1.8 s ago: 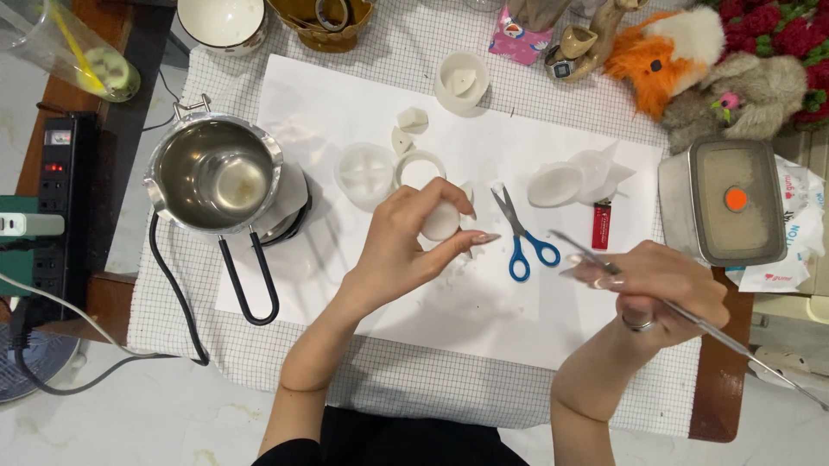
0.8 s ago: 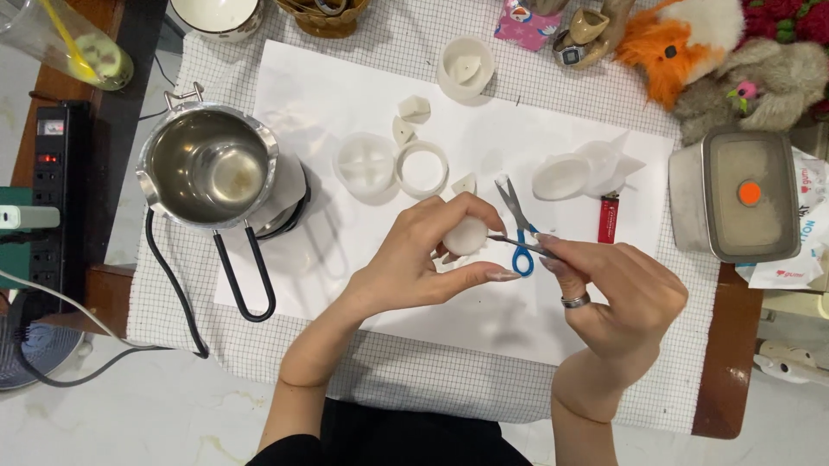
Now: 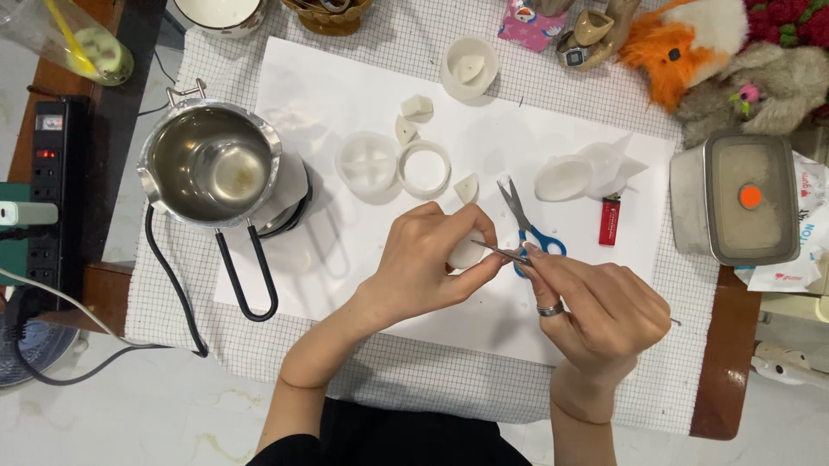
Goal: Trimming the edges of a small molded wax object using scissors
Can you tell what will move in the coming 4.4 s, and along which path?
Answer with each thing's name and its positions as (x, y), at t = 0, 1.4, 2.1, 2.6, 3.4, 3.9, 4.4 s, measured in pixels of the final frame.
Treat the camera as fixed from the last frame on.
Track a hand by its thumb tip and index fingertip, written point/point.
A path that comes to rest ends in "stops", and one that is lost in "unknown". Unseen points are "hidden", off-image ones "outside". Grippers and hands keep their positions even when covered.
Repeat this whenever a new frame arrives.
small round white wax piece: (468, 250) (479, 240) (473, 254) (465, 261) (479, 236) (486, 238) (469, 246)
left hand: (501, 249)/(486, 244) (509, 227)/(488, 222) (497, 257)/(491, 248) (490, 268)/(485, 255) (504, 254)/(502, 212) (474, 273)/(510, 218) (446, 251)/(492, 237)
right hand: (536, 255)/(537, 256) (533, 254)/(533, 250) (521, 264)/(525, 263) (514, 264)/(519, 261) (530, 248)/(535, 249) (537, 251)/(541, 252) (517, 261)/(522, 262)

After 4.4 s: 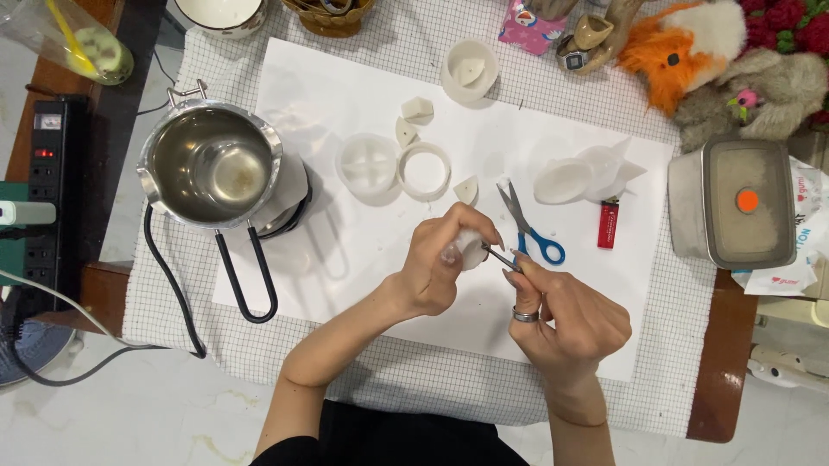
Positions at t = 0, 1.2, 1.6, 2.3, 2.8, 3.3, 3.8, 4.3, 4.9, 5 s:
small round white wax piece: (470, 250) (452, 265) (450, 267) (483, 236) (459, 251) (451, 259) (475, 232) (480, 233) (465, 249) (463, 250)
long thin metal carving tool: (504, 260) (489, 273) (489, 278) (513, 249) (492, 260) (485, 265) (508, 243) (512, 245) (500, 257) (498, 258)
left hand: (448, 255)/(493, 241) (441, 226)/(469, 276) (448, 220)/(467, 284) (459, 233)/(516, 195) (427, 214)/(482, 256) (448, 206)/(459, 273) (464, 235)/(484, 208) (461, 247)/(501, 215) (437, 244)/(492, 243) (436, 238)/(489, 245)
right hand: (518, 265)/(523, 266) (496, 277)/(505, 279) (492, 277)/(503, 280) (527, 249)/(535, 253) (499, 262)/(509, 262) (495, 265)/(506, 268) (521, 248)/(531, 254) (522, 246)/(531, 250) (512, 260)/(521, 263) (512, 260)/(520, 263)

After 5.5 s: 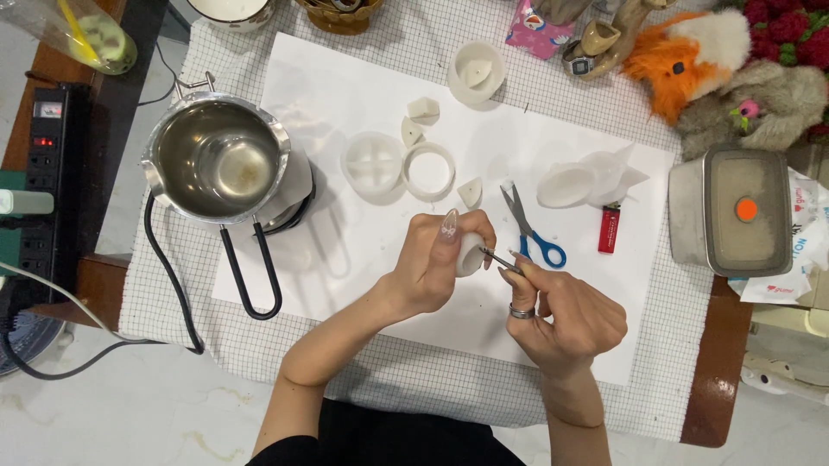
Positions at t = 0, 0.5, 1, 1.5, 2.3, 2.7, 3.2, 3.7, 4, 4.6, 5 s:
small round white wax piece: (469, 254) (469, 260) (473, 253) (489, 232) (466, 255) (464, 261) (452, 271) (461, 262) (478, 247) (474, 261) (471, 266)
long thin metal carving tool: (504, 263) (500, 269) (498, 263) (519, 242) (501, 264) (499, 270) (491, 282) (504, 275) (513, 257) (514, 264) (509, 267)
left hand: (451, 221)/(490, 261) (470, 214)/(482, 278) (476, 206)/(488, 269) (502, 244)/(537, 205) (456, 215)/(487, 269) (471, 213)/(481, 281) (482, 228)/(475, 297) (474, 214)/(489, 288) (474, 211)/(508, 246) (479, 207)/(501, 262) (484, 212)/(494, 276)
right hand: (513, 265)/(523, 266) (509, 270)/(519, 271) (509, 261)/(519, 261) (531, 243)/(540, 249) (508, 264)/(518, 265) (509, 265)/(517, 271) (496, 278)/(507, 285) (521, 279)/(526, 273) (533, 265)/(535, 257) (524, 257)/(531, 258) (523, 261)/(525, 260)

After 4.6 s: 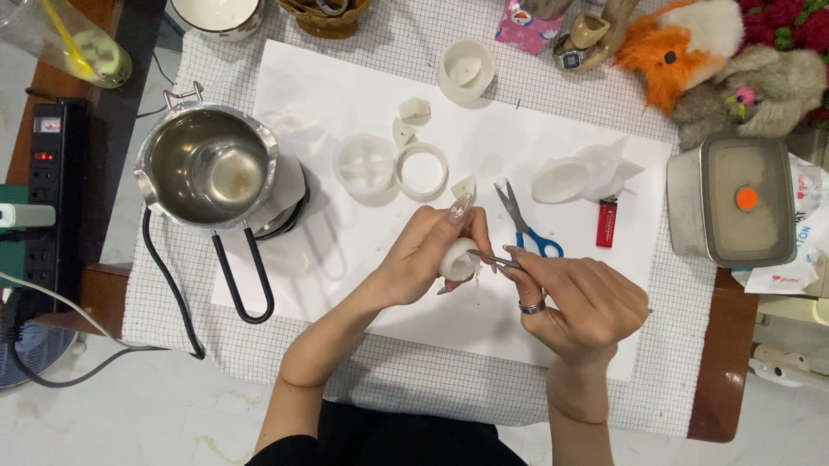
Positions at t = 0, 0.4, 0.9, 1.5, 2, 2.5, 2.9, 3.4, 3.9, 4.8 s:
small round white wax piece: (460, 260) (458, 265) (447, 259) (452, 246) (457, 255) (456, 251) (448, 247) hidden hidden (449, 241)
long thin metal carving tool: (501, 261) (497, 265) (491, 278) (498, 279) (511, 261) (515, 260) (498, 284) (516, 259) (535, 256) (518, 269)
left hand: (462, 206)/(488, 260) (468, 210)/(481, 274) (467, 205)/(467, 272) (457, 208)/(477, 241) (457, 211)/(491, 250) (456, 213)/(480, 243) (438, 210)/(473, 242) (491, 261)/(475, 275) (486, 260)/(479, 276) (426, 188)/(477, 231)
right hand: (511, 254)/(519, 255) (511, 258)/(514, 257) (496, 269)/(500, 268) (503, 274)/(507, 273) (522, 258)/(520, 255) (524, 257)/(524, 254) (498, 276)/(502, 273) (525, 259)/(536, 259) (550, 258)/(554, 256) (524, 270)/(522, 254)

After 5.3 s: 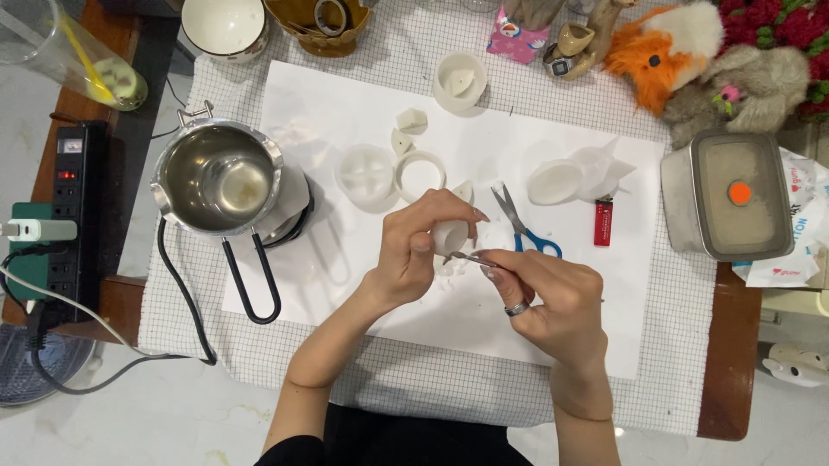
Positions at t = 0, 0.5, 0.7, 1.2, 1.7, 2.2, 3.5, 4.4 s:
small round white wax piece: (449, 236) (471, 233) (470, 237) (474, 241) (459, 226) (456, 246) (470, 222) (454, 247)
long thin metal carving tool: (479, 260) (503, 255) (496, 257) (505, 250) (488, 243) (501, 252) (502, 235) (494, 253)
left hand: (415, 244)/(480, 224) (504, 262)/(496, 221) (496, 256)/(491, 227) (498, 248)/(494, 237) (489, 241)/(478, 211) (482, 247)/(474, 241) (501, 244)/(504, 209) (479, 250)/(471, 255)
right hand: (492, 263)/(485, 261) (515, 258)/(506, 249) (514, 259)/(503, 255) (514, 249)/(509, 249) (500, 245)/(499, 245) (506, 245)/(502, 243) (517, 239)/(516, 234) (508, 248)/(497, 249)

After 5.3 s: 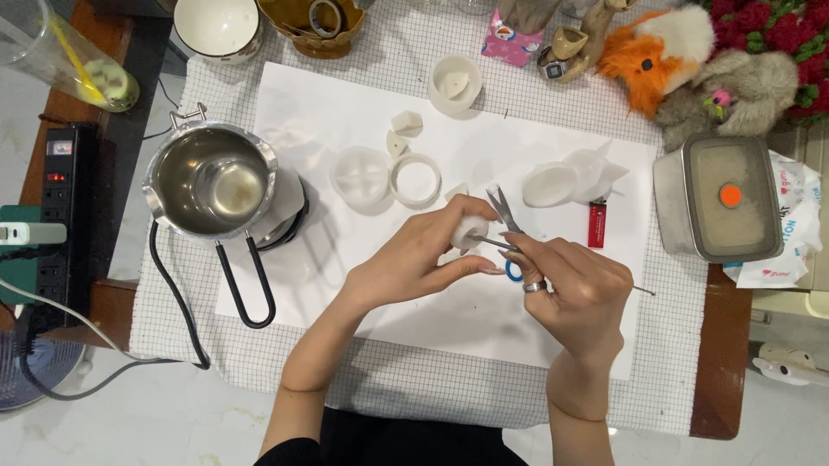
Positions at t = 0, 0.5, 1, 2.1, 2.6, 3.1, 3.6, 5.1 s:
small round white wax piece: (469, 232) (474, 239) hidden (476, 232) (478, 234) (464, 248) (462, 248) hidden
long thin metal carving tool: (500, 245) (497, 255) (634, 280) (502, 249) (499, 247) (502, 260) (639, 279) (499, 216)
left hand: (498, 265)/(499, 212) (494, 253)/(496, 231) (489, 261)/(474, 260) (496, 253)/(507, 215) (501, 250)/(498, 221) (492, 257)/(480, 250) (488, 259)/(470, 266) unknown
right hand: (513, 246)/(512, 246) (513, 255)/(508, 253) (510, 259)/(504, 264) (516, 252)/(512, 248) (516, 253)/(511, 250) (519, 256)/(503, 253) (529, 265)/(505, 252) (452, 217)/(508, 229)

